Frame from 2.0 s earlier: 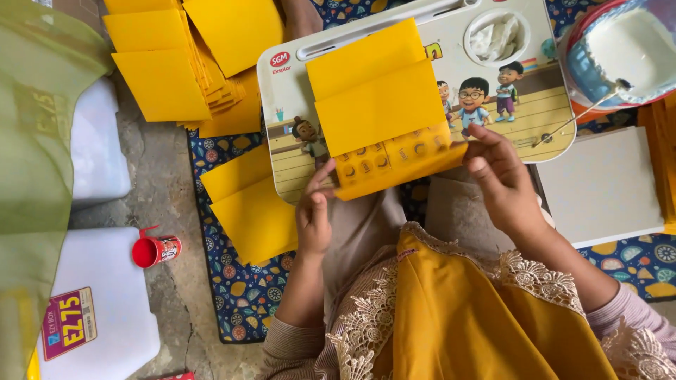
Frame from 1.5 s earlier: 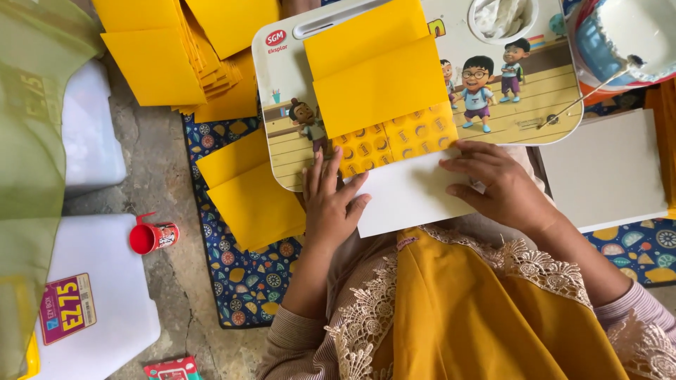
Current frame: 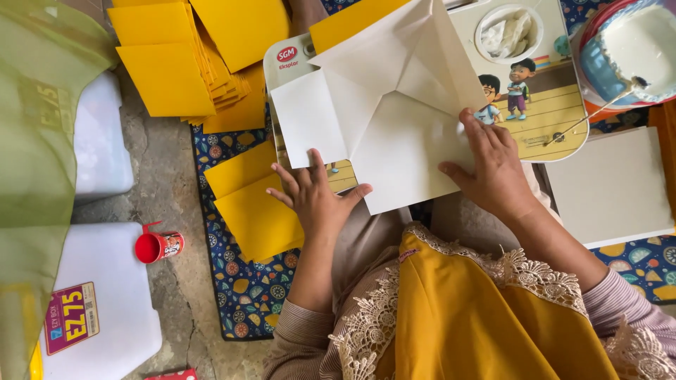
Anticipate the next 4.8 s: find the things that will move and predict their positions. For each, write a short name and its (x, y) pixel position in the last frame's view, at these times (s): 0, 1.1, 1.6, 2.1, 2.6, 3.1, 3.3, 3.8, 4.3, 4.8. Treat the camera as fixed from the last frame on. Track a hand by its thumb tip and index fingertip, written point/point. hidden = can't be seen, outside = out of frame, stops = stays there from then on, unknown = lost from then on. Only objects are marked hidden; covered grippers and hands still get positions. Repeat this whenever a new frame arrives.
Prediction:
yellow folding paper box with white inside: (391, 100) (398, 96) (400, 93) (396, 96) (387, 99) (414, 94) (440, 96) (425, 96) (387, 97) (386, 91)
grey cardboard sheet: (609, 188) (609, 188) (609, 188) (609, 188) (609, 188) (609, 188) (609, 188) (636, 181) (591, 113) (402, 87)
left hand: (374, 189)/(313, 150) (384, 173)/(351, 129) (409, 155)/(393, 106) (399, 73)/(366, 36) (383, 75)/(367, 41) (395, 87)/(393, 44) (462, 169)/(469, 126) (479, 202)/(478, 160) (459, 205)/(458, 165) (405, 173)/(403, 136)
right hand: (440, 168)/(464, 114) (435, 162)/(462, 106) (435, 160)/(458, 109) (436, 164)/(464, 112) (472, 174)/(485, 142) (577, 208)/(611, 182) (571, 211)/(599, 186) (617, 208)/(621, 184) (591, 102)/(580, 92) (430, 139)/(412, 125)

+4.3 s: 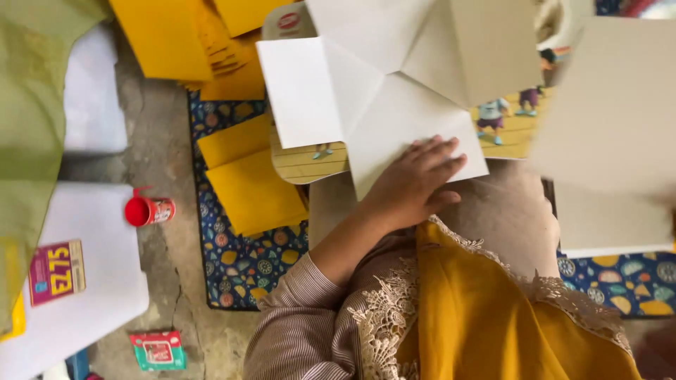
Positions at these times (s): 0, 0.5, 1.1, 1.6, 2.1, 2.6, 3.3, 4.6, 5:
yellow folding paper box with white inside: (396, 76) (396, 69) (404, 78) (410, 82) (412, 83) (404, 87) (399, 81) (401, 92) (403, 90)
grey cardboard sheet: (613, 111) (412, 65) (418, 99) (431, 103) (438, 101) (419, 108) (401, 95) (403, 95) (411, 94)
left hand: (459, 198)/(463, 156) (406, 161)/(408, 121) (405, 109)/(401, 77) (406, 110)/(398, 80) (403, 114)/(397, 82) (398, 110)/(394, 84) (388, 112)/(403, 84) (444, 95)/(452, 61) (465, 102)/(452, 53)
right hand: (617, 102)/(608, 89) (437, 126)/(419, 109) (458, 110)/(463, 95) (467, 114)/(473, 100) (468, 122)/(479, 88) (461, 117)/(476, 99) (463, 113)/(470, 89) (463, 117)/(471, 96) (466, 112)/(469, 90)

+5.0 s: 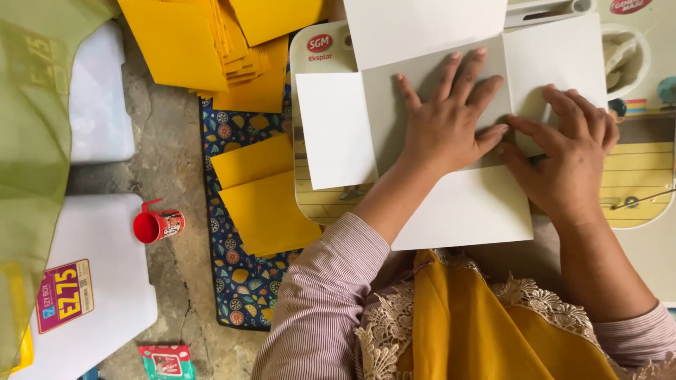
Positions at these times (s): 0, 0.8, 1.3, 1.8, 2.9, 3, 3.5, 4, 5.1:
yellow folding paper box with white inside: (438, 111) (445, 110) (447, 114) (453, 107) (447, 106) (446, 106) (447, 106) (434, 109) (434, 111)
grey cardboard sheet: (438, 108) (446, 108) (449, 112) (453, 106) (448, 105) (447, 105) (447, 106) (434, 109) (434, 111)
thin glue brush stick: (646, 197) (646, 197) (646, 197) outside outside outside outside (614, 145) (658, 123)
left hand: (505, 128)/(496, 76) (512, 120)/(501, 72) (520, 123)/(513, 67) (525, 123)/(514, 67) (519, 121)/(524, 71) (521, 123)/(523, 72) (522, 123)/(524, 71) (505, 121)/(507, 74) (507, 124)/(510, 76)
right hand: (508, 141)/(513, 119) outside (645, 201)/outside outside outside outside outside (673, 152)/outside outside

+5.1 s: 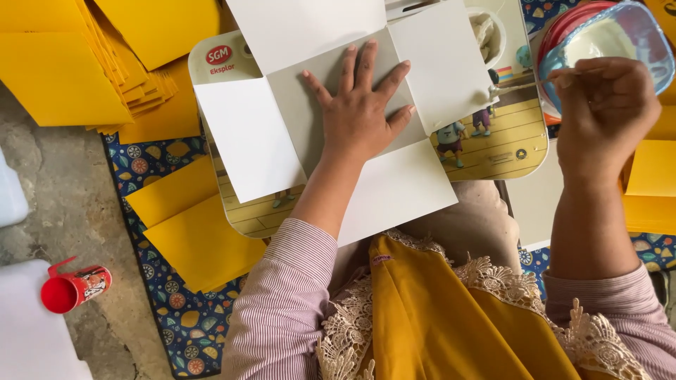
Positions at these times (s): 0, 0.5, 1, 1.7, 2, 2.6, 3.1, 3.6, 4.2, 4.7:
thin glue brush stick: (523, 87) (498, 35) outside (420, 3) outside (411, 3) outside (416, 6) outside (478, 3)
right hand: (563, 76)/(587, 71) (528, 16)/(547, 12) outside outside outside outside outside outside outside outside

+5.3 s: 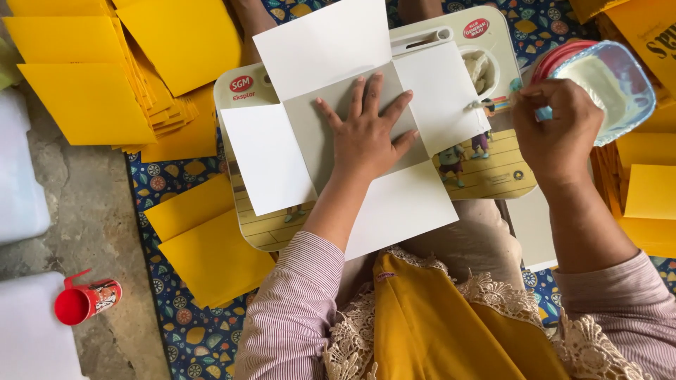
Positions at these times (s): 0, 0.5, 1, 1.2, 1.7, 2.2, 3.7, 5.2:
thin glue brush stick: (499, 100) (511, 122) (454, 135) (453, 135) (516, 110) (456, 136) (565, 133) (544, 136)
left hand: (417, 129)/(408, 90) (416, 130)/(409, 92) (417, 131)/(408, 92) (417, 131)/(408, 92) (418, 131)/(409, 93) (415, 130)/(408, 93) (421, 132)/(409, 90) (400, 131)/(387, 76)
right hand: (523, 97)/(532, 96) (542, 112)/(564, 106) (470, 122)/(479, 117) (470, 122)/(477, 117) (537, 100)/(537, 98) (468, 129)/(477, 128) (547, 163)/(541, 158) (524, 40)/(481, 30)

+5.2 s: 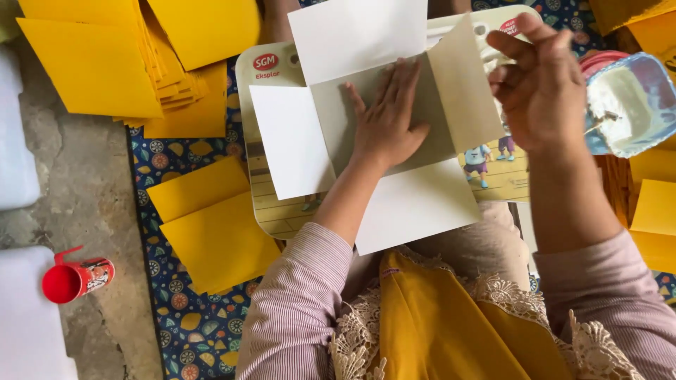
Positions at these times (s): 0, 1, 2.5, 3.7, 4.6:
grey cardboard sheet: (383, 116) (370, 132) (374, 124) (372, 126) (378, 126)
left hand: (420, 124)/(415, 64) (325, 86)/(345, 45) (334, 74)/(352, 44) (472, 195)/(477, 171) (414, 151)/(396, 123)
right hand: (572, 37)/(525, 23) (372, 107)/(375, 74) (375, 155)/(382, 86) (366, 146)/(370, 92) (425, 92)/(424, 54)

